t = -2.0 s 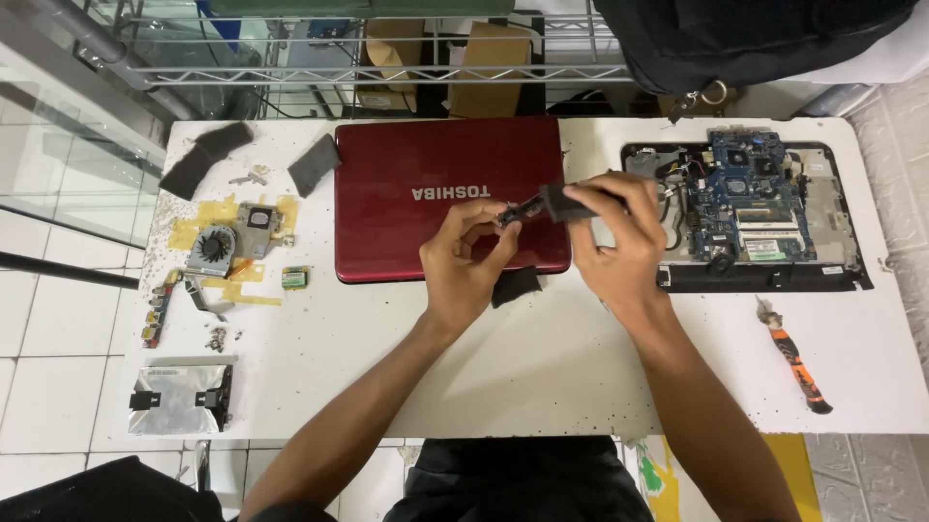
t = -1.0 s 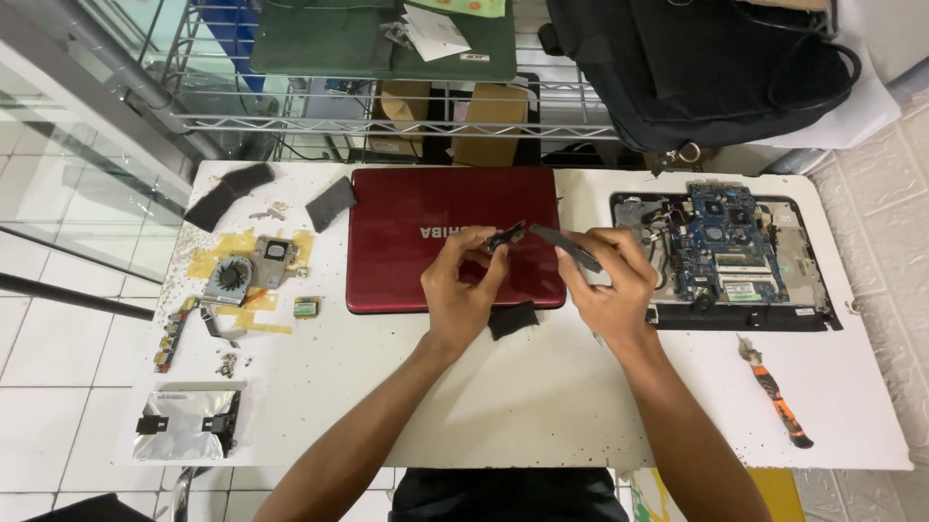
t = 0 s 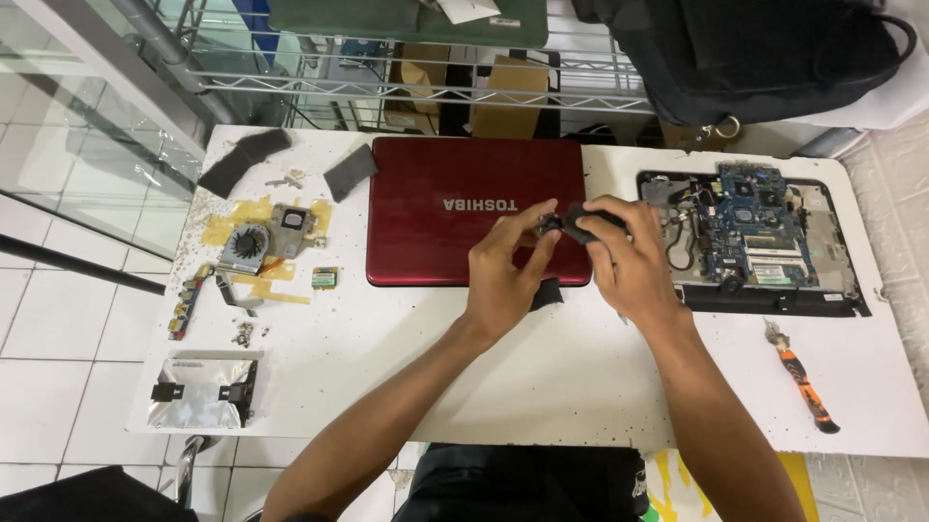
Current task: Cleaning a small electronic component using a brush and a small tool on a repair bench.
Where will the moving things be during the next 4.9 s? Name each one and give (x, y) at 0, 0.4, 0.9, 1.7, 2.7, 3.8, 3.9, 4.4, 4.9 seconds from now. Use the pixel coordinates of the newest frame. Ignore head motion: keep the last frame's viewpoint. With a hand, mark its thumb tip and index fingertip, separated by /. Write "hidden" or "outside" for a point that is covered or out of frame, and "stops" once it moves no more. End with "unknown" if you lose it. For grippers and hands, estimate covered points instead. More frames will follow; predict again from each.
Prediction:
small circuit board with metal ports: (550, 225) (555, 222) (557, 215) (544, 207) (557, 201) (558, 213) stops
large black foam pad: (592, 223) (595, 226) (612, 214) (593, 227) (601, 208) (605, 213) (601, 215) (599, 216) (589, 229)
left hand: (554, 235)/(554, 203) (552, 234)/(553, 203) (553, 227)/(551, 194) (543, 224)/(533, 187) (554, 205)/(545, 180) (562, 228)/(544, 207) (562, 228)/(545, 207) (557, 226)/(543, 205) (561, 233)/(542, 199)
right hand: (590, 231)/(580, 224) (605, 216)/(586, 213) (619, 211)/(604, 203) (603, 221)/(588, 214) (613, 200)/(591, 197) (612, 205)/(598, 208) (610, 209)/(594, 207) (606, 209)/(593, 207) (592, 222)/(571, 220)

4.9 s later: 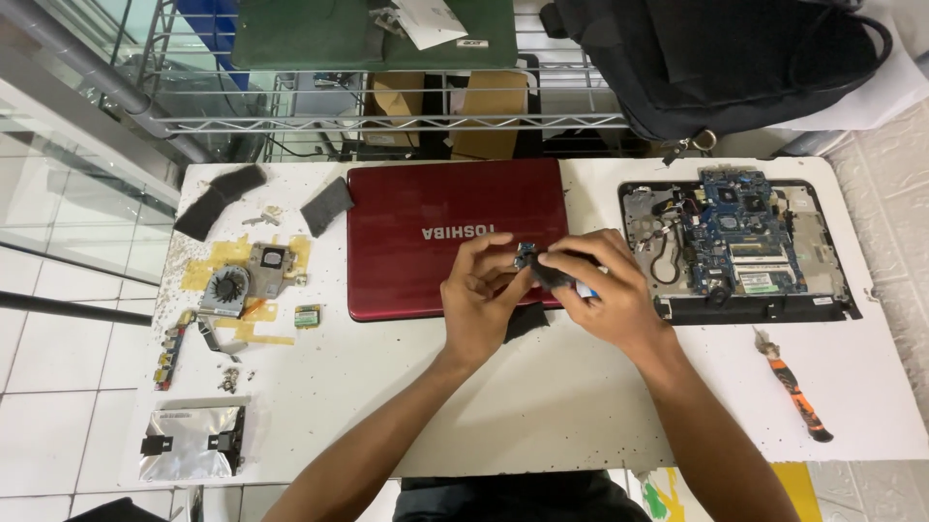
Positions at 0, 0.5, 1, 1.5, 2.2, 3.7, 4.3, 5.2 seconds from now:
small circuit board with metal ports: (524, 257) (533, 266) (537, 272) (530, 279) (532, 281) (538, 261) (532, 255) (527, 259)
large black foam pad: (559, 270) (571, 261) (591, 254) (579, 256) (584, 264) (582, 263) (578, 271) (616, 245)
left hand: (533, 273)/(511, 239) (544, 278)/(525, 241) (545, 285)/(523, 266) (539, 286)/(523, 268) (542, 289)/(530, 273) (547, 274)/(544, 243) (545, 276)/(530, 257) (546, 274)/(522, 232)
right hand: (563, 262)/(540, 263) (574, 254)/(556, 254) (587, 247)/(570, 251) (579, 253)/(560, 260) (580, 260)/(562, 269) (579, 248)/(561, 254) (574, 259)/(572, 262) (607, 224)/(591, 228)

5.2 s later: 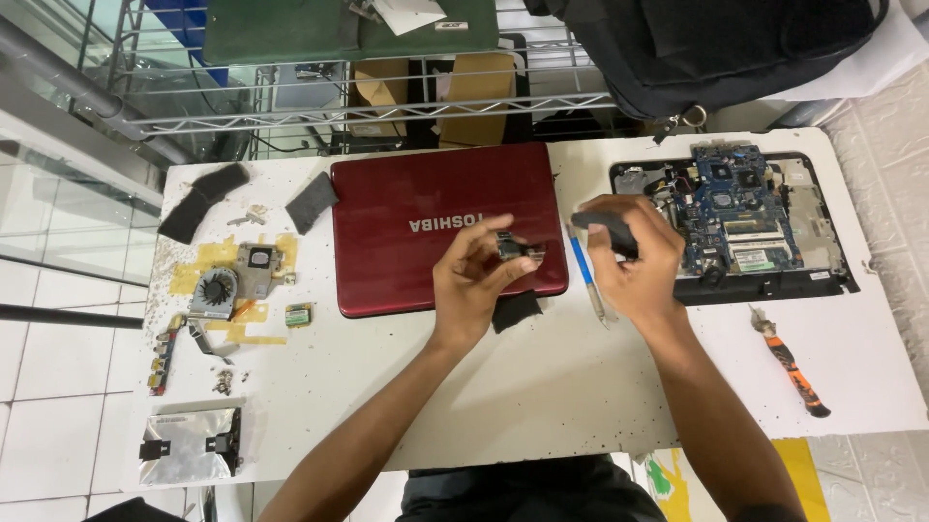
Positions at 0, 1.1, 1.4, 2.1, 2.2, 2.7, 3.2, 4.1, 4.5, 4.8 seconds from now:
small circuit board with metal ports: (517, 248) (531, 275) (527, 288) (525, 291) (525, 290) (526, 266) (514, 258) (507, 257) (510, 263) (513, 263)
large black foam pad: (607, 231) (585, 266) (589, 299) (587, 316) (587, 315) (589, 286) (565, 253) (553, 254) (565, 256) (576, 258)
left hand: (537, 262)/(511, 220) (529, 266)/(539, 260) (537, 283)/(540, 275) (531, 283)/(539, 268) (532, 282)/(536, 268) (531, 271)/(532, 259) (515, 260)/(518, 251) (525, 259)/(512, 269) (528, 266)/(516, 275) (528, 269)/(516, 275)
right hand: (597, 209)/(581, 214) (573, 251)/(558, 250) (567, 284)/(559, 282) (557, 304)/(557, 298) (556, 302)/(557, 297) (575, 264)/(567, 265) (565, 237)/(544, 242) (564, 235)/(545, 240) (539, 250)/(533, 249) (543, 257)/(546, 257)

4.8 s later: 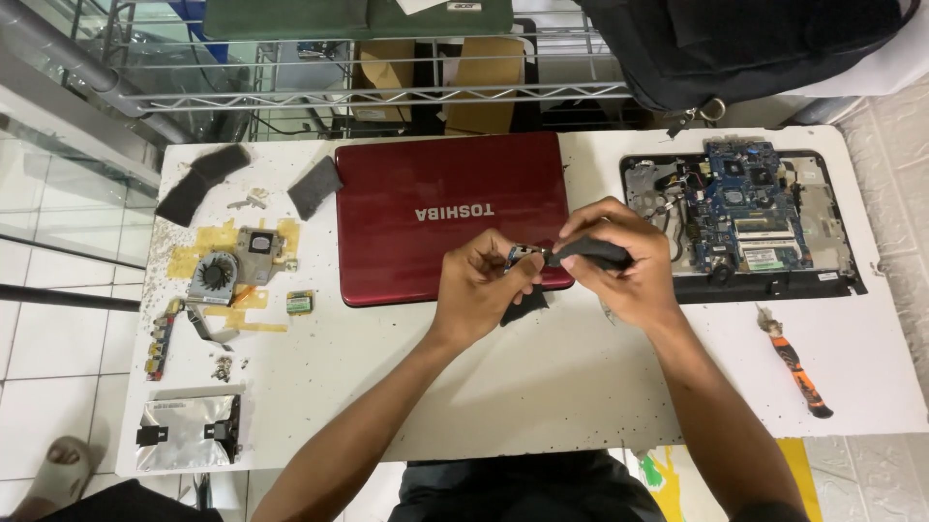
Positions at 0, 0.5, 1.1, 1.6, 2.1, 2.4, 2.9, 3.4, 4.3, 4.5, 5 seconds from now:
small circuit board with metal ports: (525, 255) (533, 261) (536, 262) (540, 261) (537, 253) (538, 268) (536, 261) (527, 254) (524, 248) (526, 255) (516, 238)
large black foam pad: (592, 252) (591, 250) (594, 255) (601, 252) (598, 246) (583, 253) (583, 247) (579, 253) (573, 249) (572, 248) (589, 232)
left hand: (541, 262)/(528, 268) (543, 267)/(534, 275) (548, 267)/(539, 278) (544, 261)/(538, 274) (547, 258)/(538, 253) (550, 269)/(538, 267) (549, 264)/(547, 252) (542, 261)/(539, 247) (537, 253)/(534, 239) (535, 257)/(533, 246) (532, 242)/(524, 228)
right hand: (558, 251)/(561, 250) (559, 255)/(570, 265) (557, 260)/(577, 271) (562, 257)/(584, 258) (561, 239)/(567, 240) (542, 240)/(560, 257) (562, 230)/(550, 236) (558, 240)/(546, 243) (554, 237)/(547, 236) (550, 237)/(550, 241) (578, 223)/(574, 239)

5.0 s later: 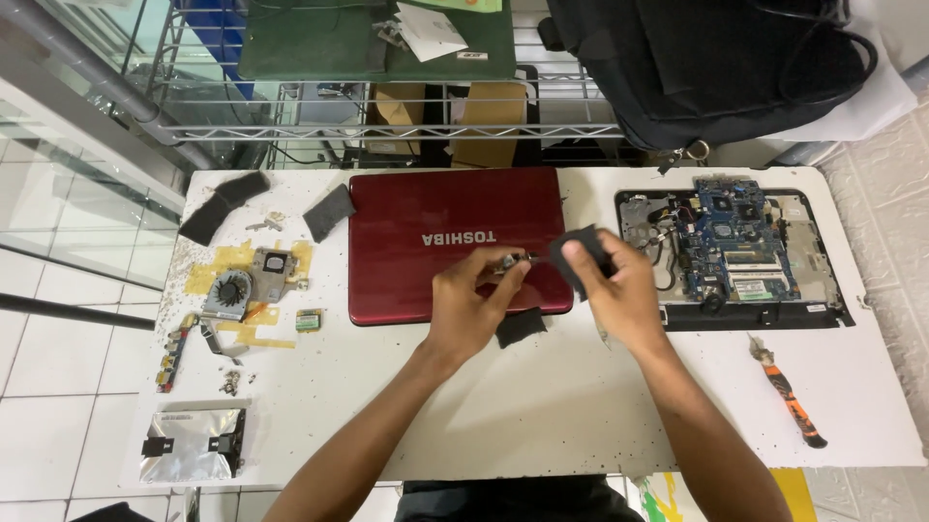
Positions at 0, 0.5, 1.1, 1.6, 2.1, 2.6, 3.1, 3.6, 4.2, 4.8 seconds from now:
small circuit board with metal ports: (512, 261) (510, 249) (516, 253) (519, 252) (524, 260) (524, 265) (525, 263) (527, 267) (523, 266) (531, 264)
large black foam pad: (581, 257) (561, 263) (566, 268) (573, 258) (572, 277) (574, 278) (562, 279) (566, 288) (597, 254) (587, 261)
left hand: (527, 265)/(520, 252) (509, 251)/(524, 239) (517, 259)/(526, 240) (512, 258)/(524, 239) (533, 279)/(538, 236) (523, 260)/(533, 228) (527, 266)/(528, 257) (529, 269)/(522, 265) (521, 256)/(527, 238) (542, 282)/(538, 251)
right hand: (570, 248)/(567, 263) (563, 254)/(551, 248) (570, 254)/(550, 256) (575, 243)/(565, 249) (553, 261)/(544, 261) (560, 258)/(551, 258) (554, 259)/(541, 262) (555, 271)/(542, 266) (596, 236)/(580, 233) (570, 253)/(561, 253)

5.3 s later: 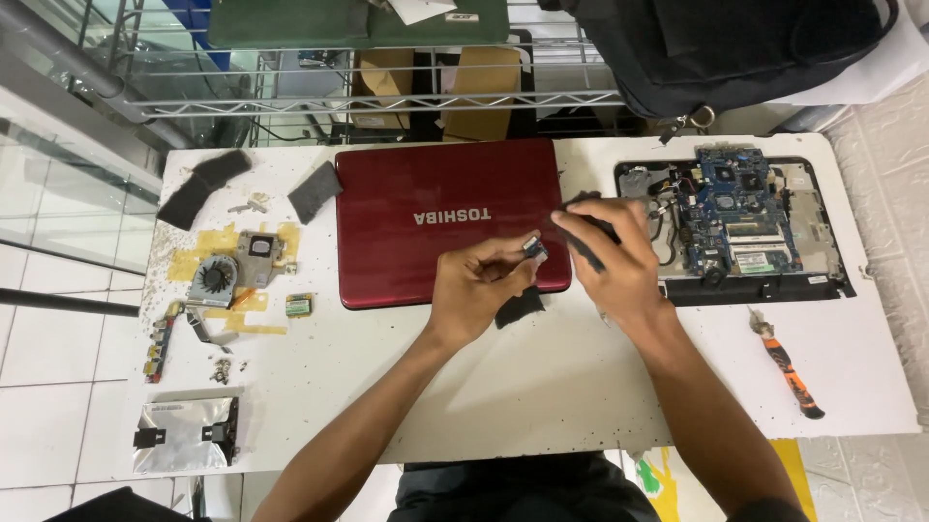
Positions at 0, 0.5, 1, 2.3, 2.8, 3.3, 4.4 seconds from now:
small circuit board with metal ports: (533, 249) (524, 241) (522, 239) (469, 205) hidden hidden hidden
large black foam pad: (584, 232) (575, 236) (575, 248) (532, 185) (572, 150) (536, 245) (434, 175)
small black foam pad: (518, 306) (518, 306) (518, 306) (518, 306) (555, 229) (528, 297) (502, 300)
left hand: (539, 267)/(535, 238) (535, 260)/(524, 230) (527, 255)/(520, 225) (473, 219)/(468, 193) (552, 275)/(562, 270) (520, 324)/(526, 324) (502, 335)/(508, 332)
right hand: (570, 218)/(556, 219) (558, 220)/(548, 228) (564, 228)/(554, 230) (533, 200)/(525, 177) (564, 150)/(564, 140) (552, 252)/(535, 237) (439, 183)/(443, 179)

